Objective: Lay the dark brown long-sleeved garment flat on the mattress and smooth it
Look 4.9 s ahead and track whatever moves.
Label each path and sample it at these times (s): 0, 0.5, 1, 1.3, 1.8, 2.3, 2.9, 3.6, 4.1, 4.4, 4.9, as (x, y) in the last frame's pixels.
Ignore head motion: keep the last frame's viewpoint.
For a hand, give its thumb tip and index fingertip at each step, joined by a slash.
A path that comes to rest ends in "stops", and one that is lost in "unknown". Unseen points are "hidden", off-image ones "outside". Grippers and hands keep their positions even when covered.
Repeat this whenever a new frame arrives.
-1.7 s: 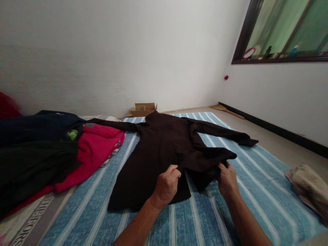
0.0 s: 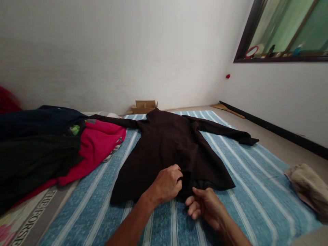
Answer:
dark brown long-sleeved garment: (169, 146) (169, 146) (169, 147) (171, 147) (171, 147) (173, 148) (174, 152) (173, 150) stops
left hand: (179, 180)/(183, 182) (181, 194)/(178, 196) (176, 197)/(175, 193) (174, 198)/(178, 197) (173, 198)/(175, 198) (173, 200)/(173, 200) (167, 179)/(166, 182) (128, 165)/(125, 164) (126, 174)/(123, 173) (124, 180)/(122, 181) (121, 182)/(112, 188)
right hand: (191, 187)/(187, 203) (218, 179)/(218, 183) (225, 171)/(226, 174) (231, 174)/(236, 180) (214, 155)/(215, 155) (222, 152)/(222, 157) (214, 150)/(215, 152) (212, 149)/(216, 149) (219, 150)/(222, 154) (221, 151)/(222, 156) (207, 171)/(205, 166)

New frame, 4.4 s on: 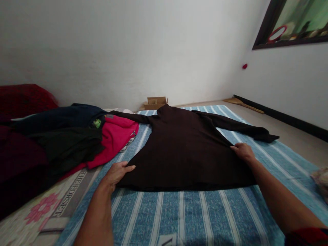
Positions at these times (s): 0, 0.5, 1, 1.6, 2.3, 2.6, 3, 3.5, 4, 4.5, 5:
left hand: (137, 167)/(135, 168) (134, 168)/(128, 173) (134, 167)/(130, 173) (149, 166)/(146, 163) (176, 150)/(181, 145) (178, 164)/(183, 163) (177, 166)/(180, 170) (176, 166)/(180, 170) (176, 181)/(180, 182) stops
right hand: (232, 147)/(233, 151) (215, 164)/(214, 160) (210, 166)/(205, 165) (211, 160)/(205, 158) (212, 147)/(210, 147) (212, 165)/(214, 168) (194, 190)/(188, 188) (195, 180)/(191, 181) (190, 191)/(189, 190) (217, 178)/(217, 171) (220, 183)/(215, 182)

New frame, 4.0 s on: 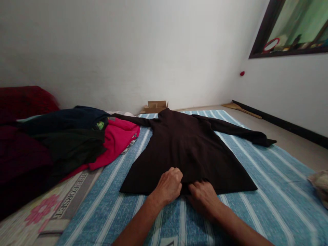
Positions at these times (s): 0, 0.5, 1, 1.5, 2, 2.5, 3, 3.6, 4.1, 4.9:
left hand: (177, 183)/(181, 184) (176, 184)/(180, 184) (177, 183)/(181, 182) (169, 190)/(176, 189) (170, 192)/(175, 197) (185, 157)/(184, 154) (189, 170)/(187, 154) (189, 139)/(184, 134) (190, 131)/(185, 133) unknown
right hand: (191, 193)/(190, 193) (218, 180)/(218, 173) (221, 185)/(216, 185) (235, 189)/(233, 195) (236, 193)/(232, 197) (235, 192)/(227, 195) (213, 151)/(215, 152) (208, 124)/(209, 124) (208, 123)/(211, 124) (193, 115)/(194, 116)

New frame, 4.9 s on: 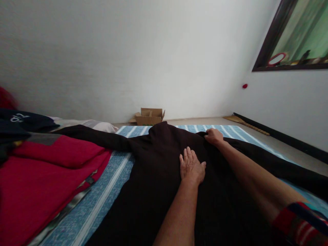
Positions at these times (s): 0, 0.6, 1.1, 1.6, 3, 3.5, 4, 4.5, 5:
right hand: (205, 135)/(206, 136) (204, 140)/(210, 150) (201, 145)/(205, 148) (215, 124)/(216, 120) (208, 150)/(204, 150) (192, 160)/(191, 153) (178, 168)/(182, 157) (178, 166)/(182, 156) (174, 186)/(180, 168)

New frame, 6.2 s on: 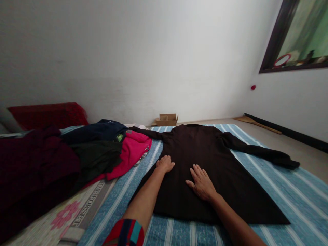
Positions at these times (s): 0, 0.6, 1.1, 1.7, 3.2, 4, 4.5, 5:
dark brown long-sleeved garment: (196, 164) (196, 164) (200, 166) (201, 169) (198, 167) stops
left hand: (174, 163)/(171, 160) (170, 167)/(168, 165) (169, 165)/(167, 163) (165, 165)/(168, 164) (163, 178)/(164, 170) (169, 185)/(166, 173) (172, 190)/(166, 177) (167, 201)/(164, 190)

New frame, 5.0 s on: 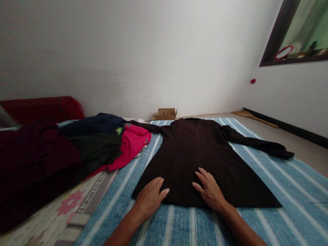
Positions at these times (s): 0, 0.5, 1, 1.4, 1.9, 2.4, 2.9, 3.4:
left hand: (167, 189)/(164, 180) (157, 205)/(162, 188) (150, 198)/(160, 189) (146, 191)/(146, 181) (137, 186)/(139, 175) (127, 196)/(136, 187) (180, 177)/(172, 166) (180, 160)/(173, 153)
right hand: (193, 184)/(195, 173) (196, 188)/(196, 176) (196, 188)/(197, 176) (197, 188)/(198, 176) (197, 189)/(198, 177) (196, 188)/(197, 177) stops

